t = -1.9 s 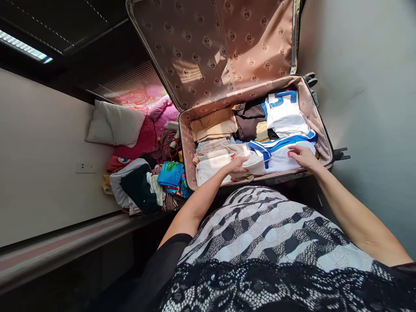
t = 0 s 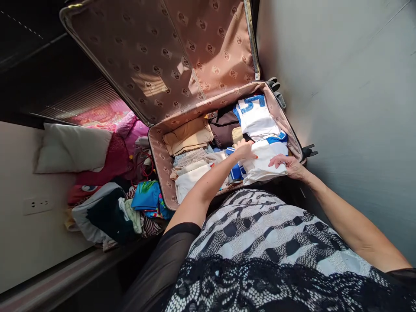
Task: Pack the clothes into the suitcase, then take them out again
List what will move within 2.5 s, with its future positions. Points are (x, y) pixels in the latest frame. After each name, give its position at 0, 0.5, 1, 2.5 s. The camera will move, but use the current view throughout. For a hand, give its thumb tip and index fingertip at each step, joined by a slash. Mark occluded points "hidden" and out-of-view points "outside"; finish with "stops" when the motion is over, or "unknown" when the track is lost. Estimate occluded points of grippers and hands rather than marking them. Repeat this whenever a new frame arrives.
plain white folded garment: (265, 161) (281, 155) (265, 152) (268, 165)
left hand: (257, 158)/(254, 146) (258, 158)/(262, 148) (253, 152)/(250, 148) (261, 162)/(256, 152)
right hand: (272, 171)/(277, 170) (299, 132)/(291, 139) (276, 142)/(282, 136) unknown

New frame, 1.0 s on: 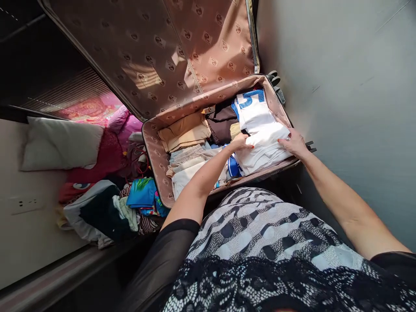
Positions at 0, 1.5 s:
plain white folded garment: (263, 149) (266, 162)
left hand: (251, 149)/(248, 145) (259, 160)/(254, 149)

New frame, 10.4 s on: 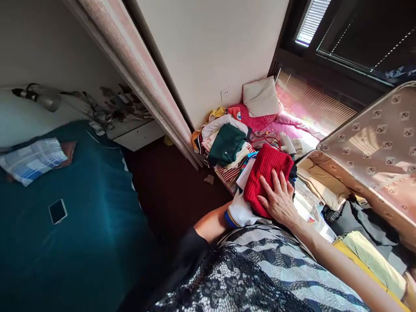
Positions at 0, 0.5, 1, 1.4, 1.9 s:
clothes stack with red knit top: (268, 178) (233, 119) (220, 130) stops
mustard folded garment: (361, 267) (361, 267) (361, 267) (361, 267) (368, 287)
white T-shirt with orange print: (308, 212) (308, 212) (308, 212) (308, 212) (297, 209)
right hand: (259, 193)/(259, 176) (220, 134)/(223, 117) (220, 144)/(220, 139) (281, 184)/(280, 180) (352, 283)/(353, 274)

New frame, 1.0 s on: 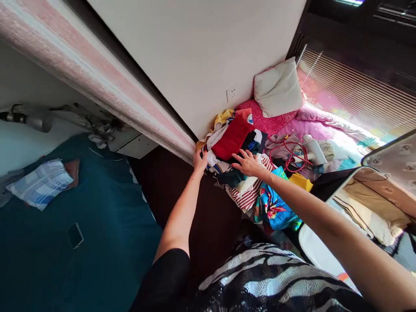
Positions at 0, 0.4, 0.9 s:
white T-shirt with orange print: (323, 258) (323, 258) (328, 244)
right hand: (233, 164)/(232, 155) (319, 223)/(316, 212) outside

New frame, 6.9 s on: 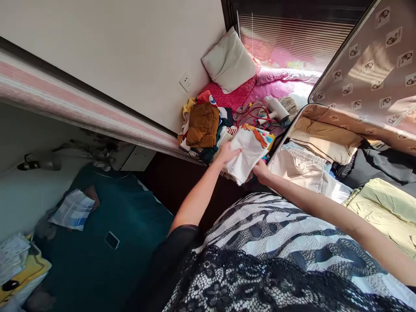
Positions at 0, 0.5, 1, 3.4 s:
cream folded shorts: (299, 170) (299, 170) (304, 179) (405, 215)
left hand: (243, 152)/(238, 146) (237, 153)/(233, 141) (276, 180)/(281, 176) outside
right hand: (242, 161)/(244, 159) (284, 167)/(283, 163) (316, 185)/(322, 185) outside

